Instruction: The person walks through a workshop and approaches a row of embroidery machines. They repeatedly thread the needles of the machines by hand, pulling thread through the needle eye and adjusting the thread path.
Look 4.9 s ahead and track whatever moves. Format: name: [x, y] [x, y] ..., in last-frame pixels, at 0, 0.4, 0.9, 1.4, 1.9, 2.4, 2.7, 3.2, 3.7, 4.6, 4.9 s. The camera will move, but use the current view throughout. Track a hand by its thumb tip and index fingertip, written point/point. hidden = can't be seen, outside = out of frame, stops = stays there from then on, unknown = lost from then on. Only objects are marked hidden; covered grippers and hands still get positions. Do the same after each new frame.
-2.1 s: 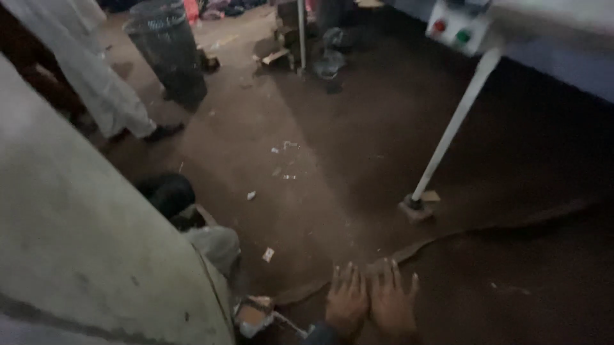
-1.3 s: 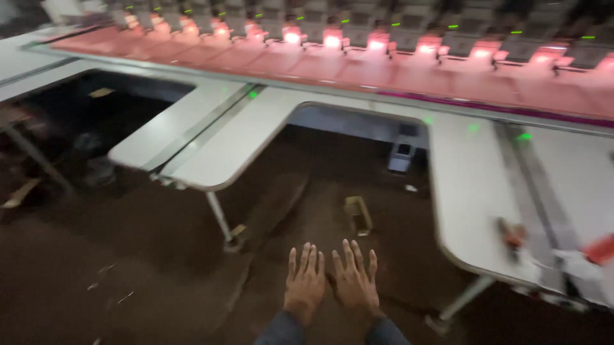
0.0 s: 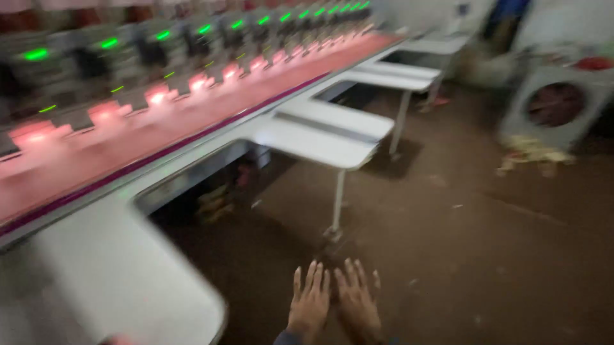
left hand: [323, 299]/[326, 271] [361, 303]/[367, 277] [359, 298]/[379, 273] [401, 300]/[421, 275] [397, 288]/[422, 266] [415, 279]/[421, 248] [428, 254]/[422, 228] [394, 229]/[384, 210] [372, 215]/[360, 196] [302, 223]/[287, 211] [299, 217]/[285, 206]
right hand: [346, 298]/[338, 271] [371, 302]/[375, 275] [387, 293]/[386, 273] [425, 295]/[426, 275] [426, 288]/[433, 270] [452, 281]/[465, 270] [468, 270]/[485, 259] [440, 237]/[451, 227] [405, 210]/[408, 199] [317, 204]/[314, 197] [308, 204]/[306, 198]

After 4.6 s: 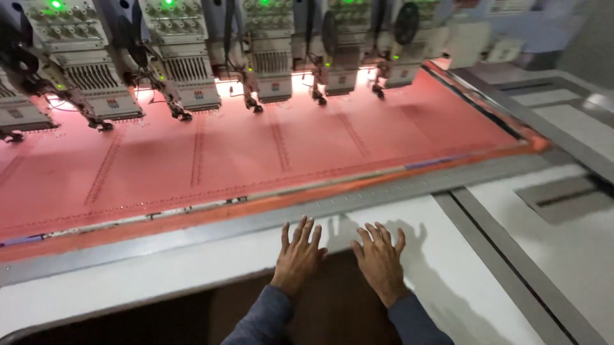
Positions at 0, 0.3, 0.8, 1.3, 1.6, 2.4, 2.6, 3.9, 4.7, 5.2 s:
thin pink thread: hidden hidden hidden [290, 130] [290, 130] [282, 133] [281, 134] [278, 128] [275, 133] [267, 121]
left hand: [325, 250]/[318, 228] [326, 242]/[318, 222] [310, 209]/[309, 198] [281, 108]/[282, 106] [272, 99]/[272, 95] [271, 115]/[269, 113] [270, 113]/[269, 112] [273, 118]/[274, 119] [265, 118]/[270, 116] [277, 126]/[278, 121]
right hand: [354, 242]/[359, 231] [344, 236]/[351, 225] [326, 219]/[330, 207] [301, 127]/[304, 119] [290, 116]/[291, 110] [283, 124]/[283, 118] [282, 123]/[282, 119] [285, 123]/[282, 121] [278, 127]/[271, 126] [264, 110]/[263, 111]

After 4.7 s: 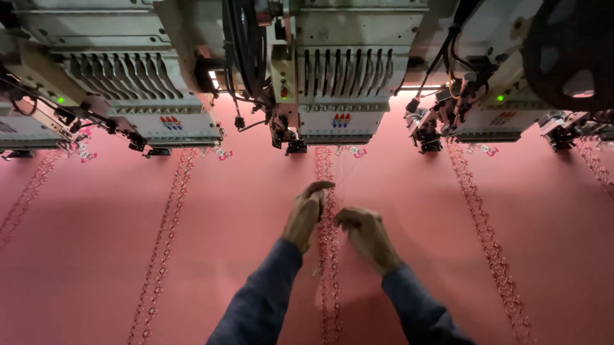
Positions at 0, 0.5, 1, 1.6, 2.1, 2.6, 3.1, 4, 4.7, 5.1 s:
thin pink thread: [336, 196] [322, 155] [326, 140] [315, 164] [313, 165] [312, 169] [316, 170] [326, 173] [312, 179] [304, 184]
left hand: [320, 193]/[334, 186] [356, 298]/[364, 273] [295, 258]/[306, 261] [302, 147]/[304, 143] [304, 146]/[302, 138] [304, 149]/[301, 142] [308, 152]/[305, 147] [318, 166]/[317, 164] [297, 215]/[303, 221] [282, 230]/[287, 246]
right hand: [351, 225]/[332, 223] [321, 153]/[317, 155] [324, 150]/[325, 138] [323, 181]/[318, 180] [320, 179]/[316, 180] [317, 184]/[313, 183] [322, 183]/[317, 182] [333, 182]/[329, 181] [306, 176]/[305, 172] [301, 132]/[292, 134]

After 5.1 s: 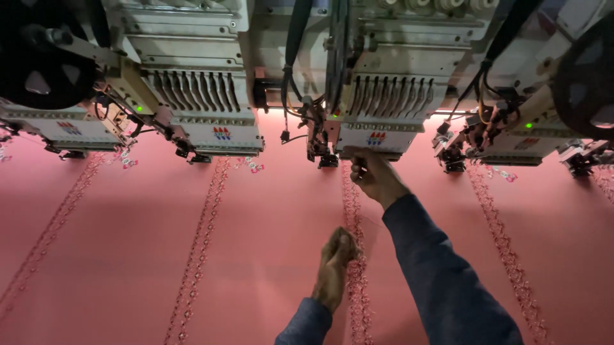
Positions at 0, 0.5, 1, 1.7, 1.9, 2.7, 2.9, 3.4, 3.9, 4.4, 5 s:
thin pink thread: [347, 196] [341, 213] [384, 234] [379, 210] [385, 206] [381, 206] [388, 205] [412, 258] [366, 274] [357, 275] [351, 275]
left hand: [347, 233]/[350, 249] [343, 229]/[338, 245] [342, 244]/[352, 253] [379, 222]/[372, 226] [388, 222]/[372, 227] [378, 231]/[371, 218] [386, 219]/[383, 203] [399, 275]/[408, 272] [348, 294]/[356, 300] [372, 284]/[365, 286] [328, 274]/[320, 280]
right hand: [354, 149]/[345, 150] [348, 195]/[331, 189] [415, 231]/[405, 232] [380, 199]/[381, 205] [377, 199]/[379, 204] [391, 195]/[381, 191] [395, 195]/[386, 191] [420, 240]/[431, 251] [397, 250]/[389, 246] [354, 245]/[378, 252] [386, 233]/[379, 242]

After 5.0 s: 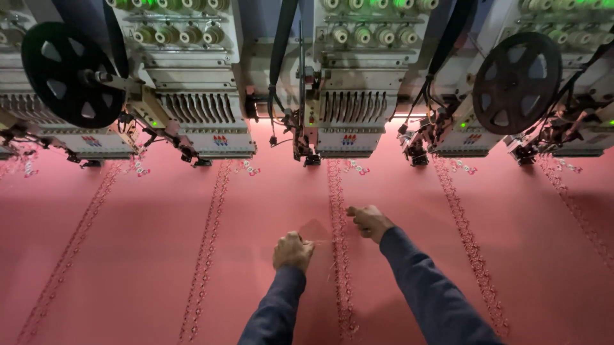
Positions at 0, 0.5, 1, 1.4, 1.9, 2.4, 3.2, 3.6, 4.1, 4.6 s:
thin pink thread: [324, 241] [333, 236] [352, 260] [322, 285] [296, 319] [317, 314] outside outside outside outside
left hand: [306, 241]/[301, 246] [338, 246]/[336, 245] [343, 264]/[343, 261] [318, 286]/[323, 280] [297, 298]/[296, 307] [316, 294]/[328, 295] outside outside outside outside
right hand: [351, 210]/[347, 217] [337, 214]/[335, 219] [360, 235]/[360, 232] [317, 310]/[308, 285] outside [324, 339]/[312, 343] outside outside outside outside

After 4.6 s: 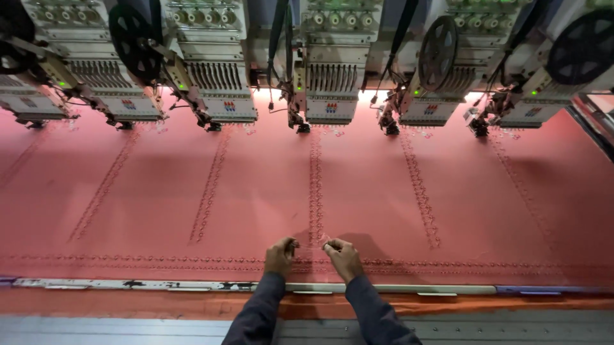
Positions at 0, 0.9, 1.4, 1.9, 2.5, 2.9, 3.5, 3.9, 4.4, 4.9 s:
thin pink thread: [319, 240] [305, 243] [291, 253] [297, 253] [312, 241] [309, 230] [316, 201] [317, 199] [295, 214] [257, 284]
left hand: [293, 244]/[298, 240] [295, 255]/[296, 251] [279, 248]/[280, 246] [297, 259]/[298, 255] [300, 248]/[302, 247] [302, 233]/[302, 234] [323, 193]/[322, 203] [319, 196]/[322, 196] [286, 216]/[295, 211] [253, 283]/[258, 276]
right hand: [325, 245]/[324, 242] [311, 242]/[313, 243] [299, 261]/[299, 265] [296, 256]/[298, 257] [330, 223]/[333, 222] [315, 208]/[322, 207] [314, 193]/[321, 200] [318, 200]/[321, 192] [299, 219]/[293, 224] [262, 298]/[249, 288]

